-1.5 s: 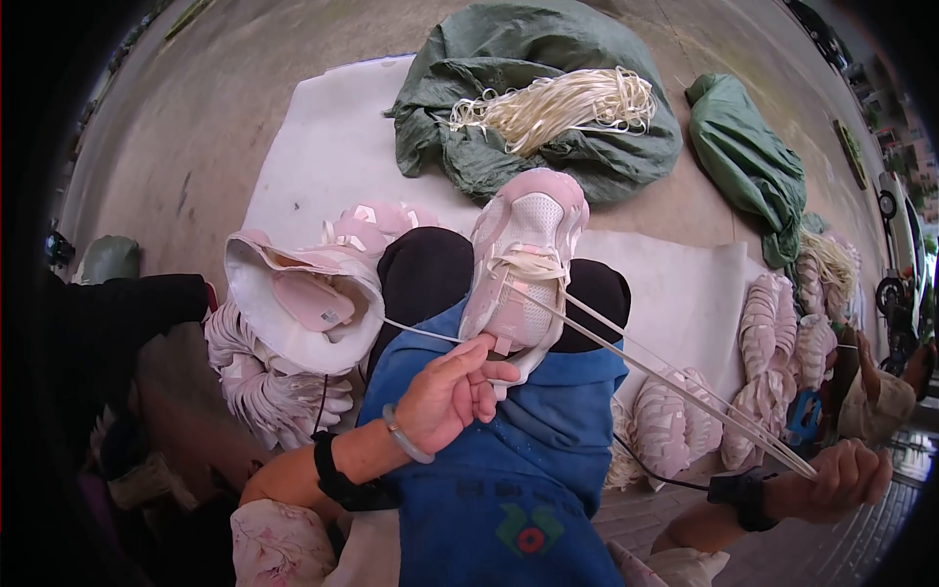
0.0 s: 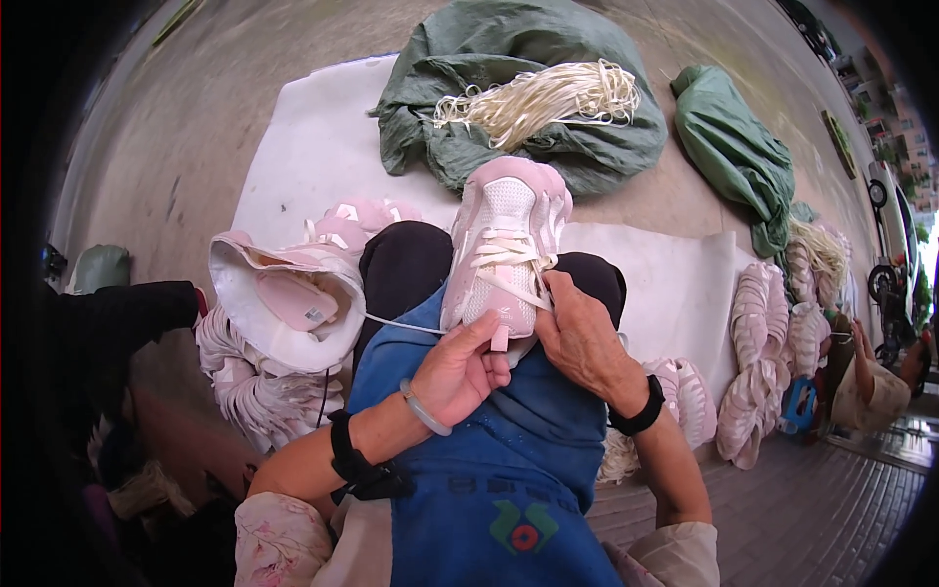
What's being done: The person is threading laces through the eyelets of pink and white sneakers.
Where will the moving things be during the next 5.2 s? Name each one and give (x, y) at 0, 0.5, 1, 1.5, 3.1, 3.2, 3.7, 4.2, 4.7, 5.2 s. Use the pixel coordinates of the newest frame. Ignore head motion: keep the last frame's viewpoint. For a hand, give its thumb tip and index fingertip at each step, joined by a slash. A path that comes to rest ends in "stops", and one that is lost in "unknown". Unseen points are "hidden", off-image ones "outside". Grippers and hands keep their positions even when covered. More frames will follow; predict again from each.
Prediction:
left hand: (485, 314)/(502, 319) (493, 320)/(507, 314) (485, 308)/(514, 319) (480, 319)/(514, 324) (472, 265)/(477, 254) (469, 271)/(467, 264) (464, 289)/(446, 300) (495, 376)/(479, 376) (466, 397)/(447, 394) (492, 389)/(502, 403)
right hand: (547, 309)/(550, 284) (549, 312)/(555, 289) (537, 351)/(551, 351) (516, 469)/(523, 459) (529, 303)/(509, 266) (536, 303)/(530, 271) (540, 296)/(551, 276) (540, 277)/(543, 268) (540, 270)/(540, 271) (518, 316)/(510, 268)

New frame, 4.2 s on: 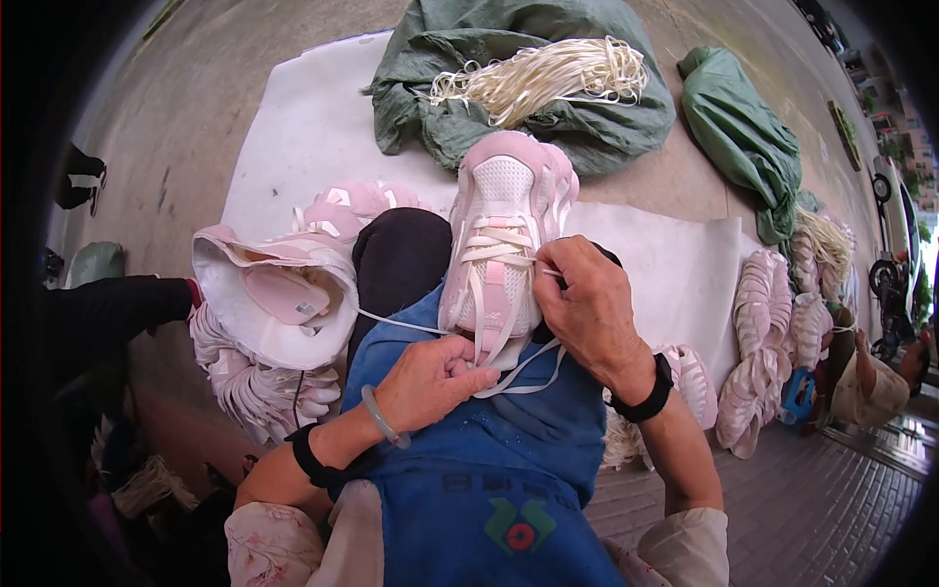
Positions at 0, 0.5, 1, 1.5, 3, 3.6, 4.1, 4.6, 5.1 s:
cream flat shoelace: (496, 249) (495, 251) (491, 247) (494, 247) (495, 360) (501, 248) stops
left hand: (492, 374)/(475, 372) (462, 400)/(441, 396) (489, 388)/(500, 401) (494, 389)/(505, 395) (484, 333)/(512, 338) (468, 312)/(509, 304) (466, 308)/(510, 308) (489, 353)/(513, 381) (387, 342)/(429, 380)
right hand: (541, 270)/(545, 260) (541, 260)/(541, 260) (517, 311)/(509, 260) (521, 311)/(528, 252) (491, 273)/(489, 259) (523, 319)/(537, 267) (544, 352)/(550, 278) (555, 373)/(548, 352) (601, 360)/(584, 351)

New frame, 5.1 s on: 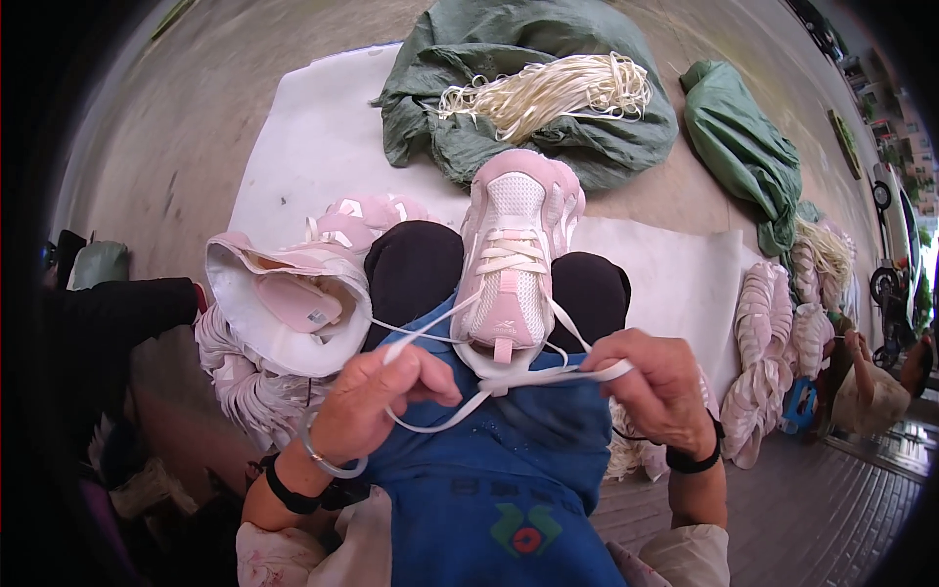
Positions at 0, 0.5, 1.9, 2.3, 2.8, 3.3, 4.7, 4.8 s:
pink and white sneaker: (508, 258) (484, 266) (508, 262) (506, 265) (509, 265) (509, 264) (505, 258) (505, 257)
cream flat shoelace: (511, 261) (472, 267) (515, 259) (513, 261) (516, 261) (516, 262) (508, 265) (508, 264)
left hand: (406, 351)/(445, 389) (104, 324)/(111, 322) (478, 296)/(476, 287) (481, 291)/(477, 285) (481, 289)/(475, 282) (487, 303)/(484, 305) (481, 344)/(505, 342) (482, 343)/(509, 338)
right hand: (611, 371)/(595, 362) (865, 323)/(843, 327) (530, 332)/(523, 365) (529, 333)/(516, 367) (528, 332)/(535, 378) (527, 332)/(532, 378) (526, 359)/(521, 380) (527, 365)/(520, 382)

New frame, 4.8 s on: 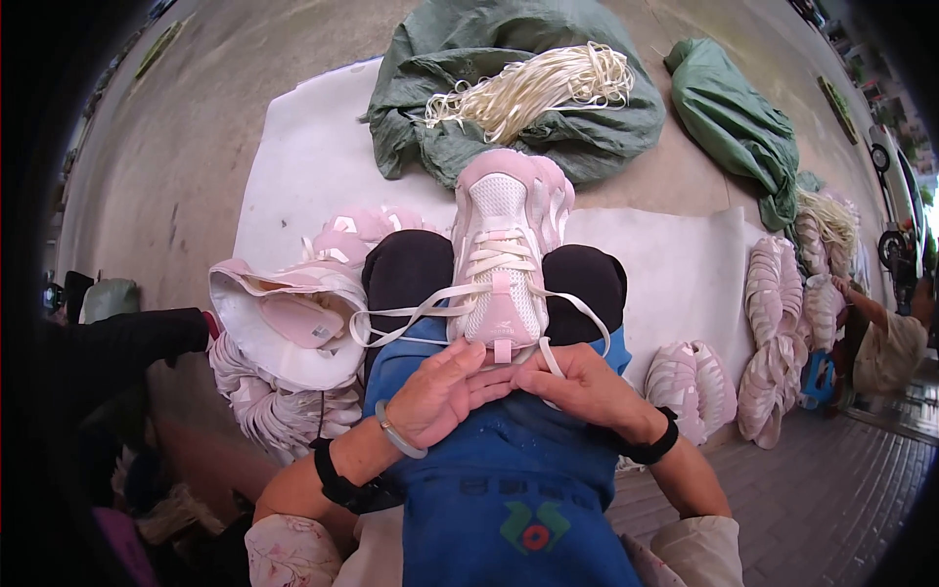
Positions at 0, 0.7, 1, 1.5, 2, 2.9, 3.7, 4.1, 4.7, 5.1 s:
left hand: (477, 343)/(506, 336) (494, 325)/(514, 304) (492, 321)/(517, 306) (517, 350)/(543, 402) (663, 392)/(660, 424) (479, 286)/(478, 275) (476, 298)/(487, 289) (465, 357)/(476, 369) (501, 325)/(515, 305) (498, 325)/(514, 305)
right hand: (523, 362)/(519, 379) (529, 292)/(536, 281) (534, 291)/(541, 280) (762, 491)/(739, 487) (648, 332)/(633, 337) (581, 316)/(580, 306) (600, 335)/(593, 325) (599, 321)/(595, 305) (891, 211)/(872, 182) (806, 201)/(781, 173)

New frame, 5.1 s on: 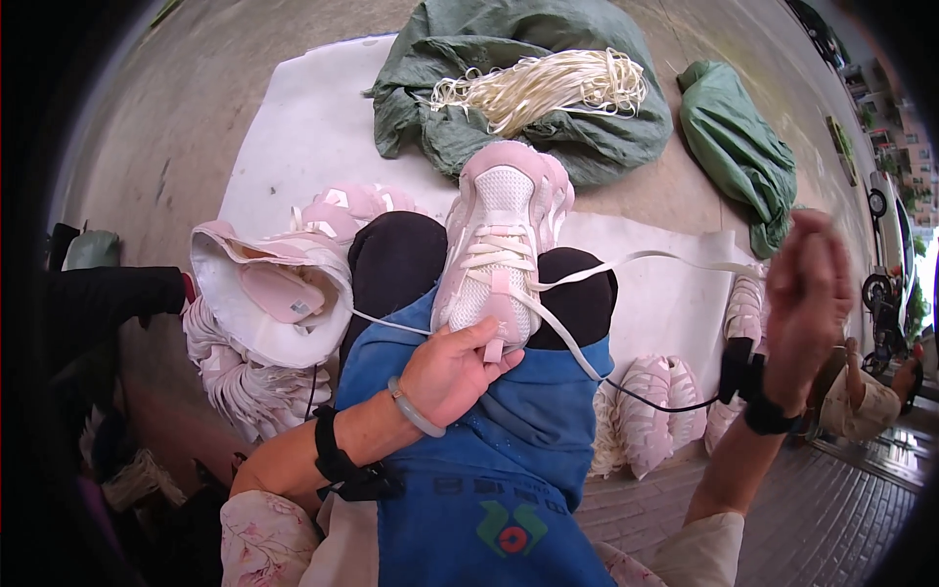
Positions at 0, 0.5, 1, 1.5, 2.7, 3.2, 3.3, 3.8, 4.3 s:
left hand: (486, 320)/(505, 301) (477, 274)/(503, 268) (481, 267)/(505, 266) (490, 281)/(509, 271) stops
right hand: (814, 239)/(793, 208) (537, 283)/(529, 265) (539, 293)/(536, 266) (546, 281)/(541, 253) (544, 287)/(547, 281) (543, 279)/(546, 285) (541, 279)/(545, 283) (533, 281)/(538, 286) (516, 285)/(515, 266)

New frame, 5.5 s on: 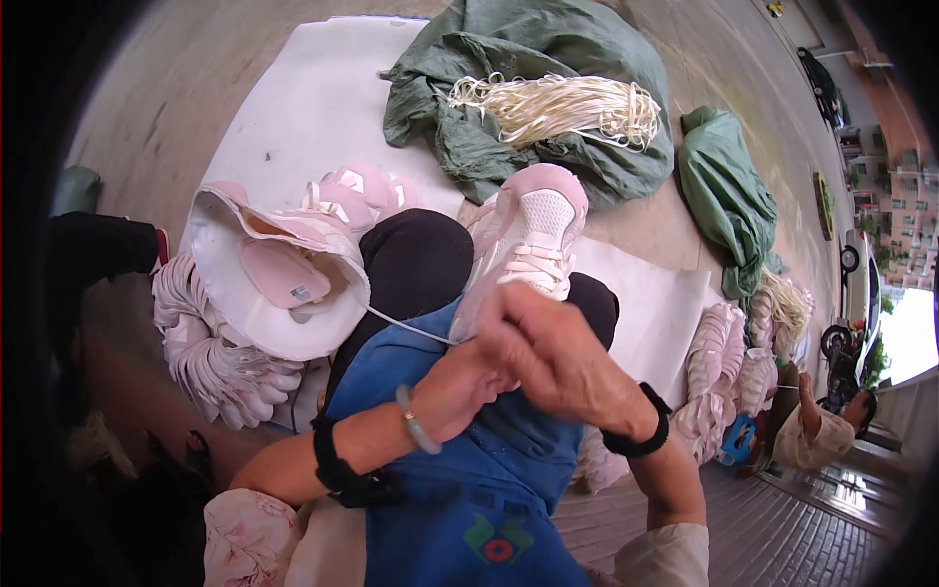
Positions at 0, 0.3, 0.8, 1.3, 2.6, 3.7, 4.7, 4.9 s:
pink and white sneaker: (522, 267) (524, 273) (525, 275) (521, 271) (516, 274) (543, 277) stops
left hand: (509, 348)/(519, 343) (487, 354)/(480, 362) (222, 353)/(266, 411) (244, 301)/(269, 328) (114, 299)/(135, 293) (530, 354)/(527, 341) (504, 306)/(525, 301) (505, 307)/(524, 298)
right hand: (483, 335)/(491, 331) outside/(364, 575) (553, 297)/(556, 276) (548, 302)/(537, 278) (541, 312)/(541, 299) (576, 334)/(572, 322) (549, 309)/(541, 295) (545, 311)/(541, 300)

